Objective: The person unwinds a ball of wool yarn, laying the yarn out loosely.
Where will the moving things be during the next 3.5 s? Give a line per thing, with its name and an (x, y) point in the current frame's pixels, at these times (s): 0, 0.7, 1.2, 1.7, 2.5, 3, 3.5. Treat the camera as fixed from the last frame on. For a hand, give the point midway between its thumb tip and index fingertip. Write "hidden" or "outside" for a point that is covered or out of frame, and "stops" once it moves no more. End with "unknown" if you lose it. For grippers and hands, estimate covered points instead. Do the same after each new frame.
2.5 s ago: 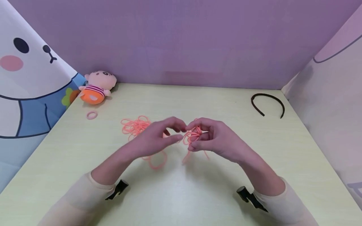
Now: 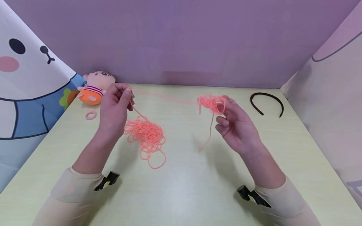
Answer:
coral pink wool yarn: (211, 104) (214, 119) (206, 124) (198, 133) (200, 129) (199, 131) (201, 133)
left hand: (129, 89) (99, 79) (134, 91) (186, 137) (135, 90) (104, 75) (112, 79)
right hand: (222, 101) (212, 111) (203, 118) (195, 128) stops

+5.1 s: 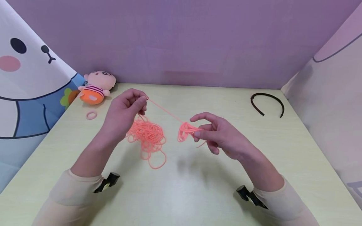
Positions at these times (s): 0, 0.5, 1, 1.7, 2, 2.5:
coral pink wool yarn: (187, 131) (188, 128) (192, 130) (195, 134) (199, 136) (203, 132)
left hand: (145, 99) (134, 92) (116, 84) (99, 80) (92, 79) (95, 80)
right hand: (192, 128) (194, 128) (195, 128) (198, 131) (197, 133) (199, 129)

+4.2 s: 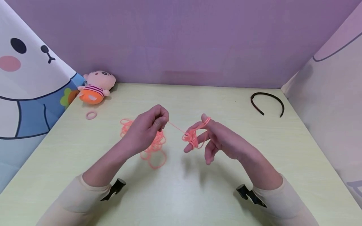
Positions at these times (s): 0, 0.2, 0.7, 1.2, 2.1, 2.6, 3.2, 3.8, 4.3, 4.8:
coral pink wool yarn: (192, 137) (194, 133) (175, 137) (180, 143) (183, 129) (177, 127) (177, 151) (193, 130) (208, 105) (208, 104)
left hand: (166, 121) (166, 121) (166, 122) (172, 128) (152, 107) (150, 106) (166, 120) (155, 109) (150, 105) (139, 99)
right hand: (192, 127) (193, 124) (206, 115) (182, 134) (187, 129) (201, 112) (173, 158) (186, 132) (210, 109) (242, 108)

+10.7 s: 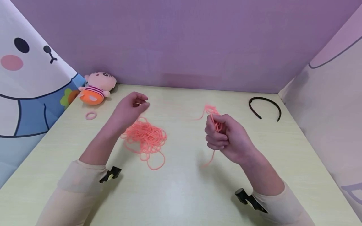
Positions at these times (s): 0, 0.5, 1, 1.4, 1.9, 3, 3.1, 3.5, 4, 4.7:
coral pink wool yarn: (213, 117) (206, 122) (205, 122) (209, 119) (205, 116) (199, 122) (198, 121) (190, 118) (148, 136) (149, 138)
left hand: (148, 101) (192, 132) (172, 117) (153, 103) (136, 94) (173, 118) (171, 115) (163, 109) (147, 99) (159, 106)
right hand: (214, 126) (207, 132) (208, 131) (209, 130) (206, 129) (195, 139) (195, 139) (200, 138) (209, 126) (198, 137)

